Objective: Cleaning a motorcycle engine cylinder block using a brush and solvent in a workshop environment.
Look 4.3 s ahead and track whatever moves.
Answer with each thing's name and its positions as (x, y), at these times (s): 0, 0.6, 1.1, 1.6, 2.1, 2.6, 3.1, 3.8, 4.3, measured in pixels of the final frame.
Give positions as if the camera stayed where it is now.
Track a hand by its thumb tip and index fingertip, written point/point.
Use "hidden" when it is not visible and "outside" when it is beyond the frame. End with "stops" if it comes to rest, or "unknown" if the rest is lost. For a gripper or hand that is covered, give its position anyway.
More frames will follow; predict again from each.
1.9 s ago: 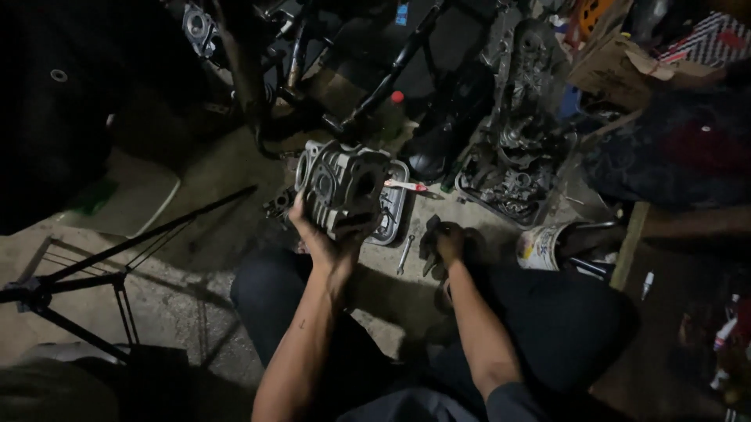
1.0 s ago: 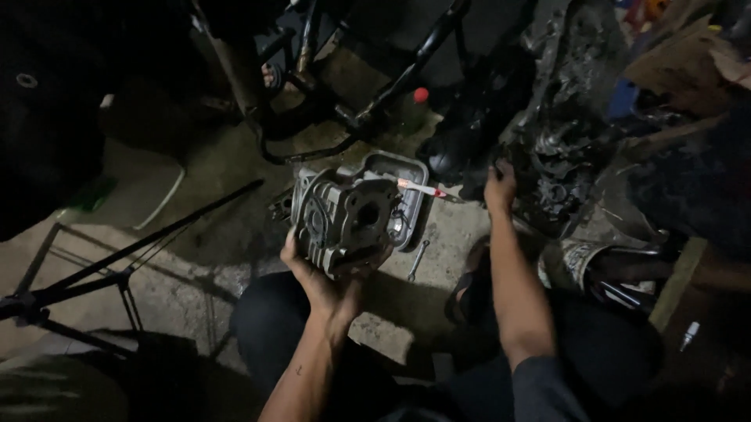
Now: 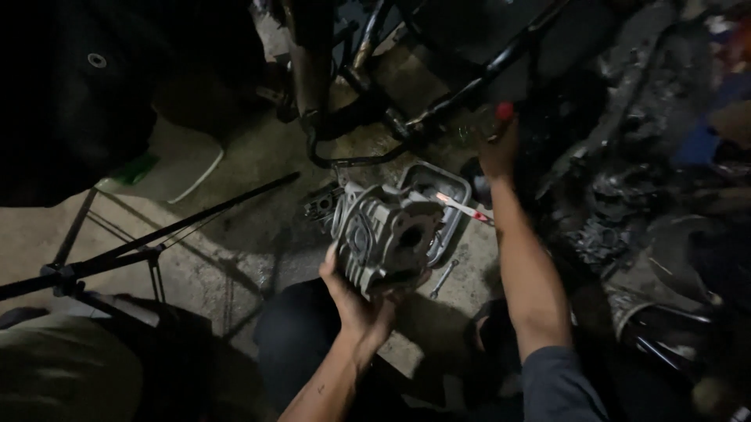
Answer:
red-capped plastic bottle of green solvent: (485, 131) (552, 221) outside outside (516, 380) (526, 362) (537, 372) (546, 370) (528, 379)
left hand: (317, 238)/(372, 224) (296, 278)/(368, 257) (308, 274)/(385, 241) (318, 257)/(393, 233) (321, 253)/(397, 232) (328, 252)/(401, 233) (326, 255)/(390, 232) (328, 254)/(388, 234) (337, 254)/(404, 238)
right hand: (472, 125)/(503, 108) (561, 150)/(586, 118) (538, 255)/(548, 179) (481, 307)/(509, 227) (501, 292)/(493, 218) (508, 285)/(496, 216) (517, 299)/(507, 230) (523, 297)/(518, 226) (505, 299)/(496, 227)

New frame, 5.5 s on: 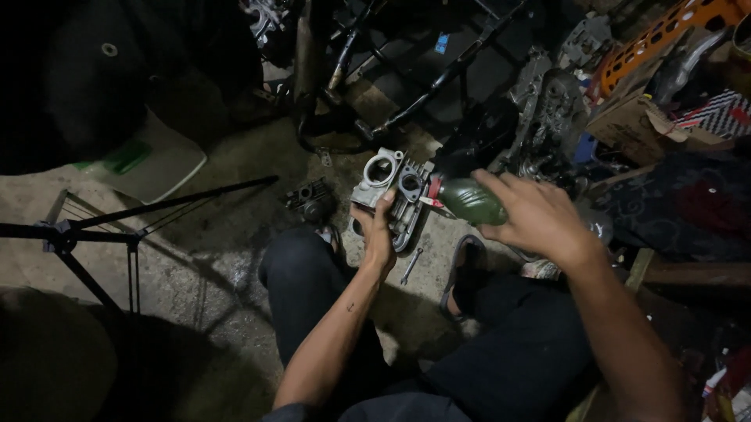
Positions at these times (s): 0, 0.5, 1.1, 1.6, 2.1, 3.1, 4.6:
red-capped plastic bottle of green solvent: (505, 206) (509, 213) (502, 180) (488, 136) (462, 131) (440, 138) (440, 138)
paintbrush with red-tipped wooden handle: (434, 204) (434, 204) (434, 204) (434, 204) (434, 204) (445, 161) (563, 182)
left hand: (389, 189)/(355, 196) (358, 172)/(378, 181) (346, 161)/(363, 175) (376, 161)/(394, 170) (377, 186)/(392, 179) (371, 192)/(376, 190) (397, 152)/(431, 158)
right hand: (486, 232)/(480, 176) (485, 237)/(489, 187) (474, 193)/(502, 162) (467, 161)/(497, 144) (447, 157)/(454, 145) (423, 207)/(423, 197) (507, 178)/(501, 175)

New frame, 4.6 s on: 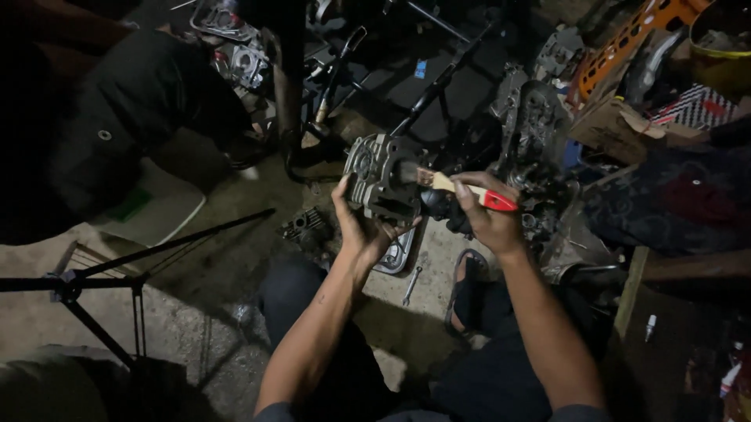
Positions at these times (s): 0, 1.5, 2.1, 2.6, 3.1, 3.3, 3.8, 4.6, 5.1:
paintbrush with red-tipped wooden handle: (455, 186) (458, 188) (451, 193) (443, 192) (443, 192) (447, 188) (448, 188) (471, 184) (442, 196)
right hand: (458, 185)/(453, 182) (462, 183)/(455, 184) (453, 188)/(448, 189) (438, 188)/(430, 185) (441, 194)/(435, 188) (450, 188)/(442, 183) (450, 188)/(443, 184) (476, 177)/(467, 177) (437, 192)/(432, 187)

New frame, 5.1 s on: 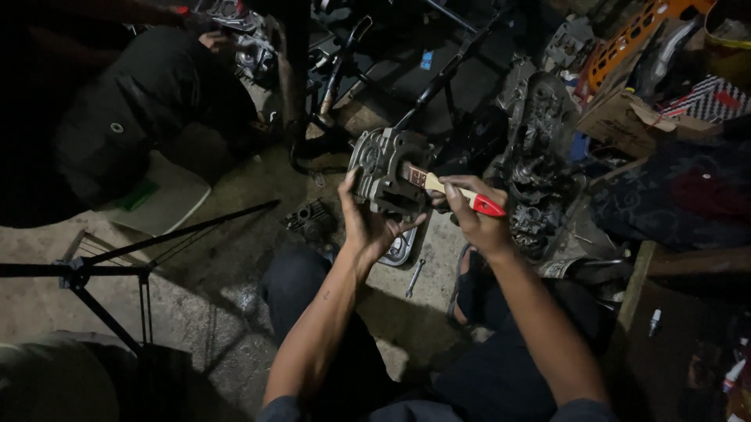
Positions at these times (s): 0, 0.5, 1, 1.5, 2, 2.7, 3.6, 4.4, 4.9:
paintbrush with red-tipped wooden handle: (449, 190) (450, 188) (457, 176) (447, 189) (443, 193) (450, 197) (454, 198) (438, 208) (455, 190)
left hand: (346, 165)/(394, 171) (348, 167)/(390, 172) (347, 166)/(395, 169) (346, 165)/(389, 168) (348, 170)/(388, 170) (353, 170)/(389, 171) (349, 168)/(382, 169) (367, 176)/(381, 170) (371, 176)/(373, 172)
right hand: (441, 186)/(436, 181) (443, 195)/(435, 185) (469, 172)/(455, 169) (443, 194)/(439, 187) (437, 201)/(432, 190) (443, 201)/(439, 192) (451, 196)/(447, 195) (437, 212)/(426, 200) (442, 190)/(443, 184)

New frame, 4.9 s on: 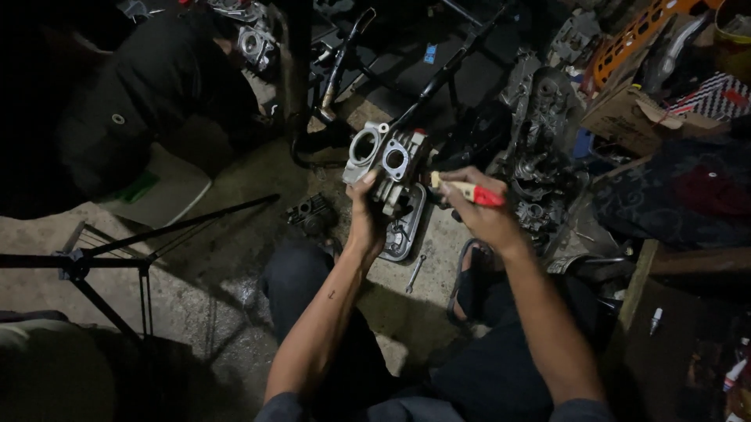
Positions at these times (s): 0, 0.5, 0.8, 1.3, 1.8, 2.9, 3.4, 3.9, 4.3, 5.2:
paintbrush with red-tipped wooden handle: (455, 186) (452, 182) (443, 195) (448, 191) (443, 202) (439, 191) (447, 185) (443, 187) (444, 185) (441, 197)
left hand: (370, 172)/(372, 169) (371, 172)/(358, 173) (371, 173)/(356, 174) (370, 173)/(357, 176) (372, 174)/(356, 176) (371, 170)/(352, 180) stops
right hand: (442, 187)/(443, 181) (441, 171)/(440, 170) (430, 198)/(426, 188) (438, 181)/(427, 179) (434, 207)/(428, 198) (428, 186)/(430, 182) (432, 184)/(436, 176) (429, 187)/(427, 178) (438, 183)/(434, 175) (431, 200)/(425, 181)

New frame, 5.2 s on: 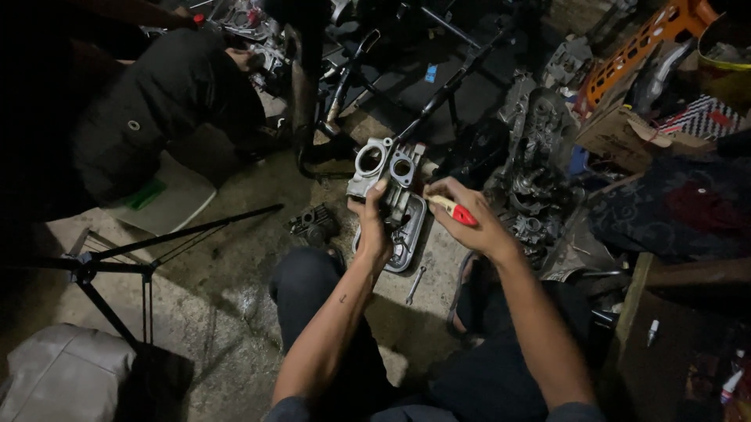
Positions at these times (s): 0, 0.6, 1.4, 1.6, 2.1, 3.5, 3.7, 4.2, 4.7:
paintbrush with red-tipped wooden handle: (444, 204) (443, 198) (447, 197) (448, 192) (450, 194) (452, 192) (445, 203) (447, 198) (449, 194)
right hand: (434, 207)/(428, 189) (434, 200)/(428, 190) (441, 203)/(434, 187) (443, 187)/(438, 178) (440, 200)/(434, 190) (440, 181)/(441, 182) (431, 202)/(429, 190) (438, 203)/(441, 192) (443, 181)/(426, 183)

